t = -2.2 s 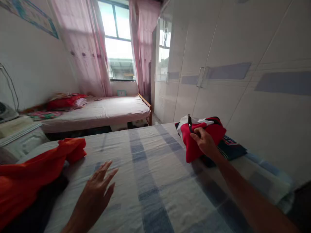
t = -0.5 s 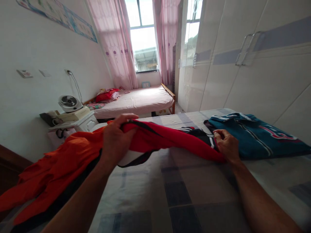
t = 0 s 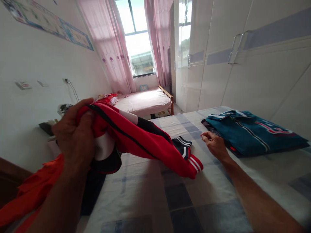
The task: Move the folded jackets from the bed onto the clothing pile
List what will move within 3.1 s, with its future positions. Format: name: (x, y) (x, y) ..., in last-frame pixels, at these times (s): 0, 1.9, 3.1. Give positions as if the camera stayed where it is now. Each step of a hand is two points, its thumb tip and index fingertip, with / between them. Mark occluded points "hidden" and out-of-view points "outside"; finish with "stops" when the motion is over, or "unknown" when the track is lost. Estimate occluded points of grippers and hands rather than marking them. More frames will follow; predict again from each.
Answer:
red jacket with striped cuffs: (136, 138) (92, 151) (92, 151)
teal zip jacket: (253, 133) (253, 133) (202, 121)
left hand: (100, 115)/(100, 102) (134, 161)/(136, 154) (141, 162)/(142, 153)
right hand: (202, 137)/(200, 137) (227, 127)/(225, 125) (185, 112)/(186, 116)

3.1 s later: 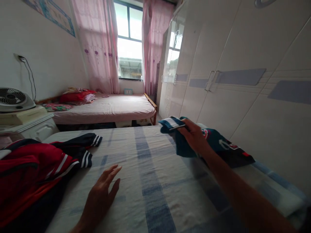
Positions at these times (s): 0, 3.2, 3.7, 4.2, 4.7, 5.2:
teal zip jacket: (193, 138) outside stops
black jacket with red pattern: (236, 156) (236, 156) (217, 148) (214, 149) (212, 149) (190, 126)
right hand: (178, 126)/(177, 130) (196, 148)/(191, 147) (223, 153)/(224, 152) unknown

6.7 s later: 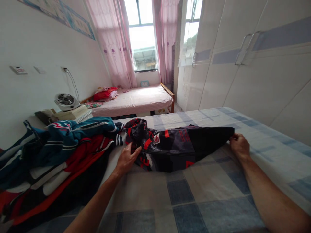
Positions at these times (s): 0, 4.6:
right hand: (230, 136)/(230, 134) (220, 138)/(217, 138)

